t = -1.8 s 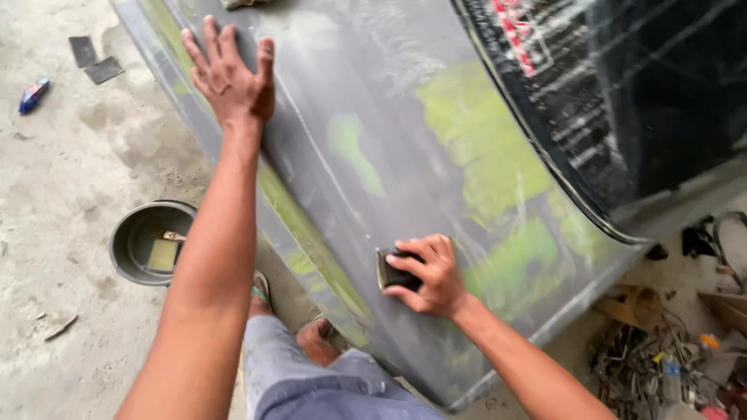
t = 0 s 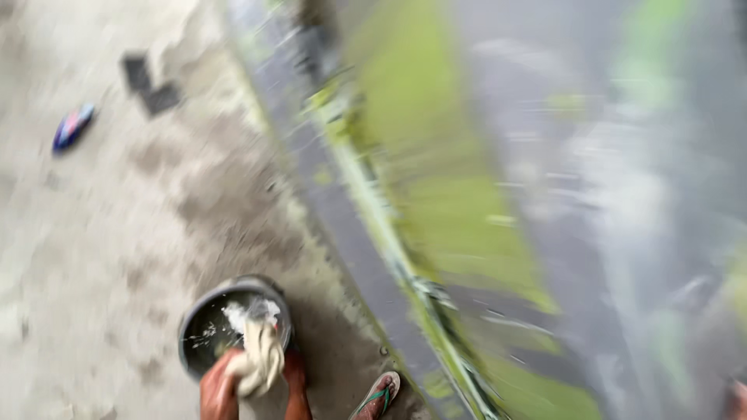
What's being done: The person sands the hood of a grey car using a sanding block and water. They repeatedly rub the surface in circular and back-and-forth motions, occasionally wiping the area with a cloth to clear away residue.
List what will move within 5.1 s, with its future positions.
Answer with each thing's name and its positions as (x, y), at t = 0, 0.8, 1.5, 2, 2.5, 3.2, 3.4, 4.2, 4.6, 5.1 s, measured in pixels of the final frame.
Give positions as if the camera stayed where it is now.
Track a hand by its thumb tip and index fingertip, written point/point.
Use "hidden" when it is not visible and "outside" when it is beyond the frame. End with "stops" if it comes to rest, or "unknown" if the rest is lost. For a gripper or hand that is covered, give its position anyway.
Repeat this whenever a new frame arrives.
beige cloth rag: (258, 356) (554, 287) (483, 163) stops
left hand: (234, 370)/(248, 361) (547, 320)/(558, 274) (530, 264)/(494, 222) (544, 323)/(529, 266) (565, 351)/(543, 293) (549, 321)/(539, 261) (535, 339)/(529, 278) (518, 372)/(509, 309) (540, 308)/(525, 250) (531, 323)/(517, 264)

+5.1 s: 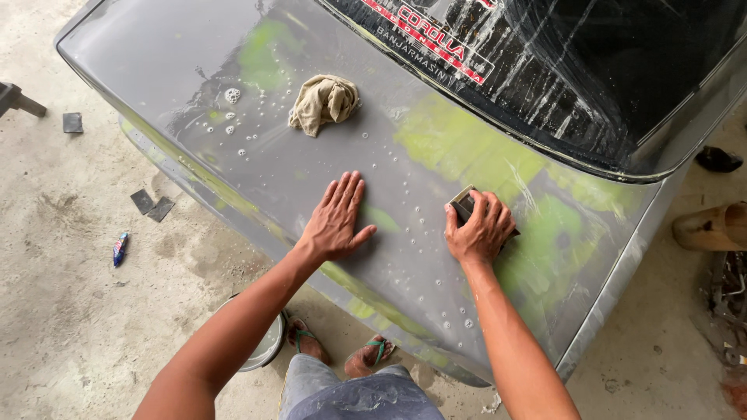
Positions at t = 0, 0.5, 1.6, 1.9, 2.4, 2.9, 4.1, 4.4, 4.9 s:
beige cloth rag: (324, 103) (324, 103) (324, 103) (324, 103) (324, 103) (324, 103) (434, 152) (506, 182) (287, 131)
dark sanding block with sandpaper: (472, 210) (473, 212) (435, 240) (431, 234) (435, 241) (434, 244) (465, 227) (496, 207) (479, 227)
left hand: (377, 232)/(363, 185) (372, 267)/(355, 219) (418, 237)/(418, 212) (410, 239)/(416, 225) (409, 255)/(420, 225) (409, 256)/(419, 225) (436, 168)/(431, 149) (503, 200)/(498, 174) (305, 151)/(285, 130)
right hand: (449, 208)/(473, 194) (449, 209)/(473, 194) (415, 252)/(433, 225) (414, 251)/(436, 220) (432, 261)/(446, 239) (422, 274)/(445, 243) (443, 233)/(461, 220) (469, 198)/(471, 186) (463, 238)/(470, 219)

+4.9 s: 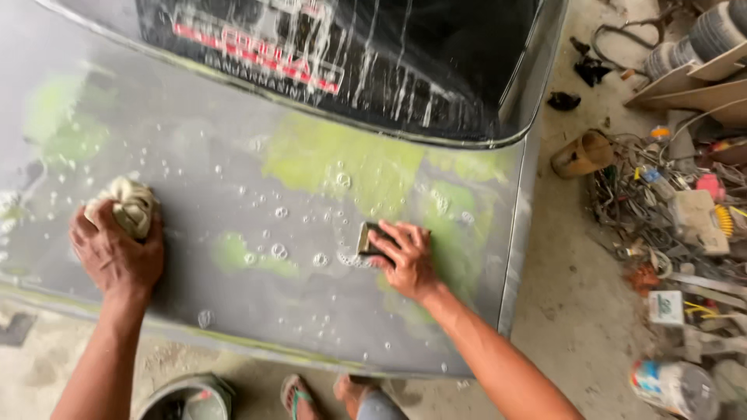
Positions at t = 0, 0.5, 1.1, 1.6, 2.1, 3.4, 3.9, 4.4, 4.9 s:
beige cloth rag: (126, 207) (140, 209) stops
dark sanding block with sandpaper: (381, 240) (377, 187) (387, 151) (410, 186) (397, 149) (380, 190) (372, 187) (343, 151) (323, 130)
right hand: (369, 256)/(370, 235) (370, 190)/(372, 171) (380, 169)/(383, 152) (396, 198)/(399, 176) (387, 167)/(391, 147) (371, 195)/(370, 175) (362, 196)/(363, 175) (336, 166)/(340, 145) (317, 149)/(321, 127)

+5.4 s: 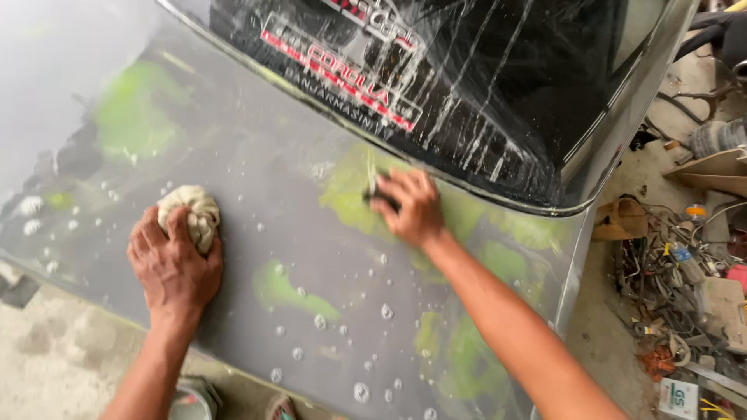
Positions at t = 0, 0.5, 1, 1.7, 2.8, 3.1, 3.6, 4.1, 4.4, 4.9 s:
beige cloth rag: (191, 216) (193, 210) (194, 208) (192, 209) (189, 208) (191, 203) (187, 210) (195, 213) (223, 168) (380, 182)
dark sanding block with sandpaper: (384, 194) (376, 192) (353, 145) (337, 205) (307, 141) (325, 129) (342, 161) (358, 207) (381, 179) (420, 232)
left hand: (210, 231)/(182, 207) (214, 234)/(184, 208) (217, 233)/(186, 207) (218, 235)/(187, 208) (218, 233)/(185, 206) (217, 230)/(184, 204) (215, 232)/(183, 207) (224, 226)/(187, 198) (245, 186)/(225, 170) (388, 183)/(377, 178)
right hand: (374, 194)/(380, 173) (360, 200)/(369, 177) (342, 162)/(349, 141) (326, 213)/(332, 191) (299, 155)/(306, 135) (314, 148)/(321, 128) (332, 177)/(342, 157) (347, 212)/(353, 193) (364, 199)/(377, 178) (403, 241)/(412, 220)

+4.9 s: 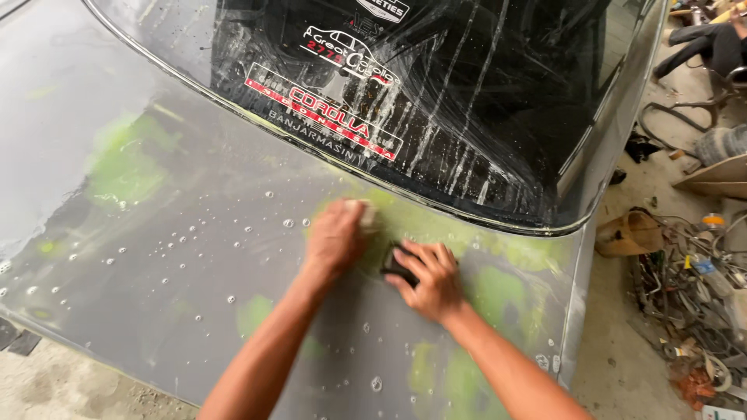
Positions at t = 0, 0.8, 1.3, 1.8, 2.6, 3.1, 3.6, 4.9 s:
beige cloth rag: (362, 216) (98, 257) (93, 273) stops
dark sanding block with sandpaper: (404, 264) (397, 258) (389, 353) outside outside outside outside outside
left hand: (370, 216)/(359, 212) (120, 262)/(85, 251) (325, 387)/(287, 327) outside outside outside outside (400, 264)/(342, 233)
right hand: (387, 275)/(395, 253) (382, 250)/(403, 208) (375, 345)/(413, 303) outside/(412, 407) outside outside outside outside/(568, 419)

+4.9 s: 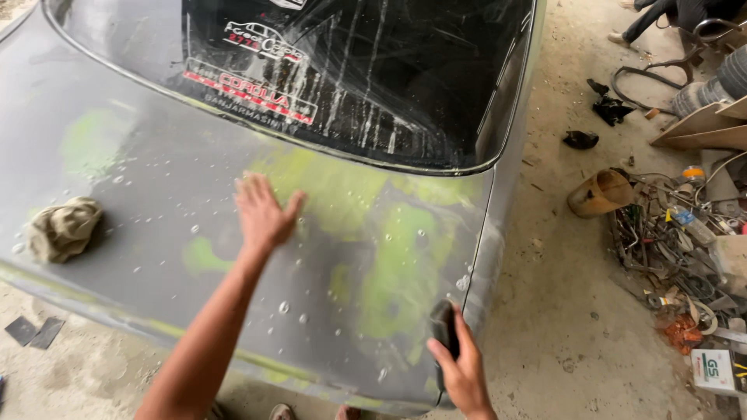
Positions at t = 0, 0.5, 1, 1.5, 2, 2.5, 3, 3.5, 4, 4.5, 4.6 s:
dark sanding block with sandpaper: (444, 338) (469, 238) (370, 190) (366, 191) (362, 172) (388, 208) (379, 175) (367, 205) (355, 193) (352, 175) (363, 213)
left hand: (305, 196)/(263, 180) (472, 272)/(457, 230) (235, 263)/(185, 247) (196, 266)/(155, 256) (193, 268)/(156, 256) stops
right hand: (432, 343)/(454, 307) (464, 247)/(472, 224) (353, 204)/(360, 178) (354, 206)/(360, 187) (354, 191)/(360, 170) (372, 217)/(379, 193) (368, 193)/(375, 172) (352, 209)/(358, 189) (342, 210)/(349, 188) (343, 195)/(350, 174) (350, 218)/(356, 195)

